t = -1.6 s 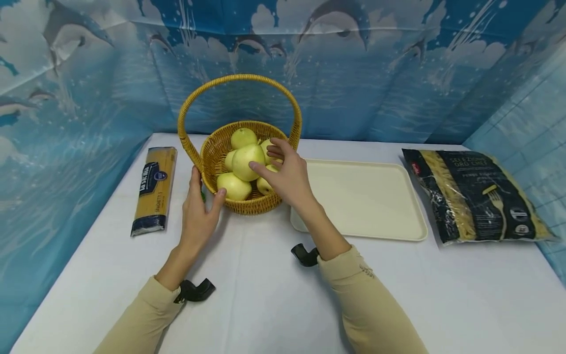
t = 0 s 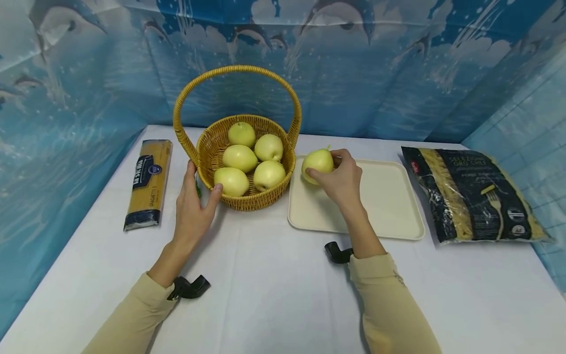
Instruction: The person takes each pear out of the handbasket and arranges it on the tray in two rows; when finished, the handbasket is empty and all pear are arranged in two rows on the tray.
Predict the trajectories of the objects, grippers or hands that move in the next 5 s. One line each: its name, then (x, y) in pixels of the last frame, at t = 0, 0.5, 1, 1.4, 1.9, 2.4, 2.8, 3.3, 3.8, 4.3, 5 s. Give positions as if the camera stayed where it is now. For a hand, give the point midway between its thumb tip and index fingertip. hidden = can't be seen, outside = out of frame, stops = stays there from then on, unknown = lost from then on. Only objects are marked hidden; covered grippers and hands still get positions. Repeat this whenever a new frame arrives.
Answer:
yellow-green pear: (317, 165) (309, 164) (303, 165) stops
yellow-green pear: (269, 176) (269, 176) (269, 176) (269, 176) (269, 176) (266, 175) (263, 175) (255, 178) (255, 171) (271, 161) (333, 155)
right hand: (329, 160) (323, 159) (322, 153) (301, 150) (274, 168) (271, 171) (269, 176) (263, 183) (259, 172) (278, 157) (339, 151)

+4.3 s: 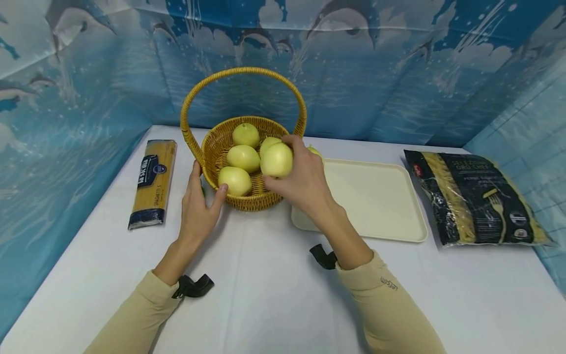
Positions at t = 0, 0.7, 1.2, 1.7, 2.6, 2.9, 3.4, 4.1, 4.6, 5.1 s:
yellow-green pear: (277, 160) (337, 156) (337, 167) (338, 169) (347, 168) stops
right hand: (283, 157) (343, 152) (345, 164) (345, 165) (353, 161) (350, 151) (320, 156) (293, 163) (246, 169) (238, 175)

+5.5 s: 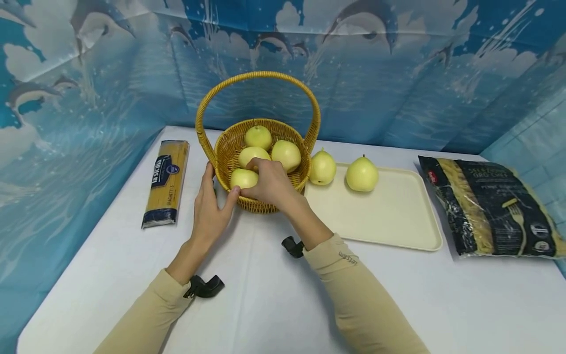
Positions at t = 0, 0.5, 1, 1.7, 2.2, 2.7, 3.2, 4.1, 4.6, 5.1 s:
yellow-green pear: (244, 181) (251, 175) (286, 166) (366, 160) (408, 170) (409, 178) (412, 181) stops
right hand: (251, 179) (257, 174) (292, 164) (376, 157) (417, 164) (422, 172) (430, 156) (340, 160) (305, 163) (288, 146)

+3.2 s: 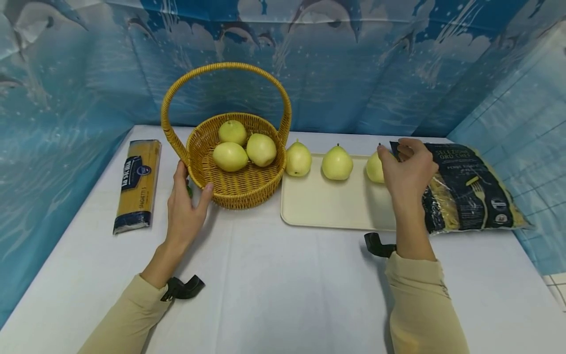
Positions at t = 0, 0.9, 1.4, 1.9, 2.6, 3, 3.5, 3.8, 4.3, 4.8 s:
yellow-green pear: (261, 149) (261, 149) (261, 149) (258, 148) (250, 151) (248, 149) (253, 156) (264, 163) (293, 185) (296, 199)
right hand: (398, 142) (312, 151) (278, 156) (260, 140) (257, 146) (257, 146) (259, 151) (271, 160) (300, 181) (305, 192)

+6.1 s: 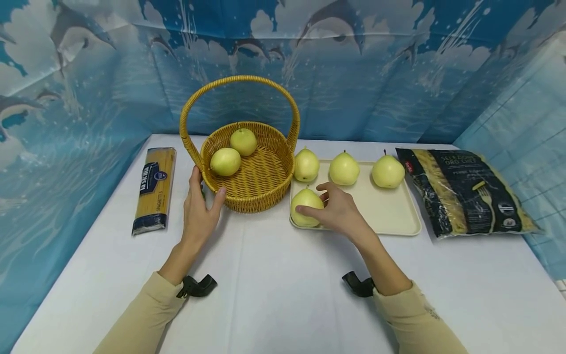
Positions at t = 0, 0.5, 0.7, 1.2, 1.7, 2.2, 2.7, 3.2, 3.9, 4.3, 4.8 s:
yellow-green pear: (225, 162) (225, 162) (225, 162) (225, 162) (225, 162) (226, 161) (223, 163) (226, 166) (227, 167) (240, 157) (285, 163)
right hand: (318, 198) (319, 192) (321, 188) (301, 175) (260, 161) (238, 157) (233, 162) (235, 164) (237, 167) (246, 159) (289, 163)

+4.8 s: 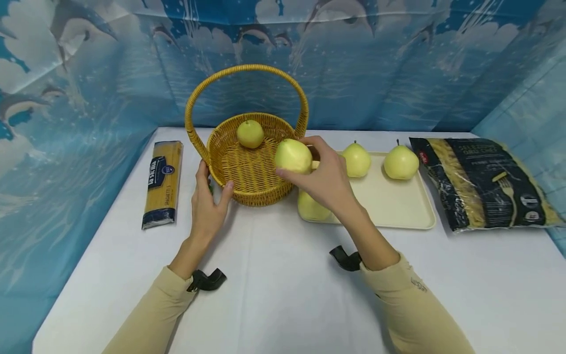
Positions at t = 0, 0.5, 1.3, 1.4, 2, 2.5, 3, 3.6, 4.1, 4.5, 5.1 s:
yellow-green pear: (293, 158) (348, 178) (358, 201) (358, 201) (357, 203) (357, 203) (350, 202) (355, 202) (361, 203) (352, 204) (368, 202)
right hand: (297, 157) (354, 175) (366, 200) (367, 202) (368, 192) (373, 189) (369, 185) (360, 196) (370, 192) (364, 192) (370, 192)

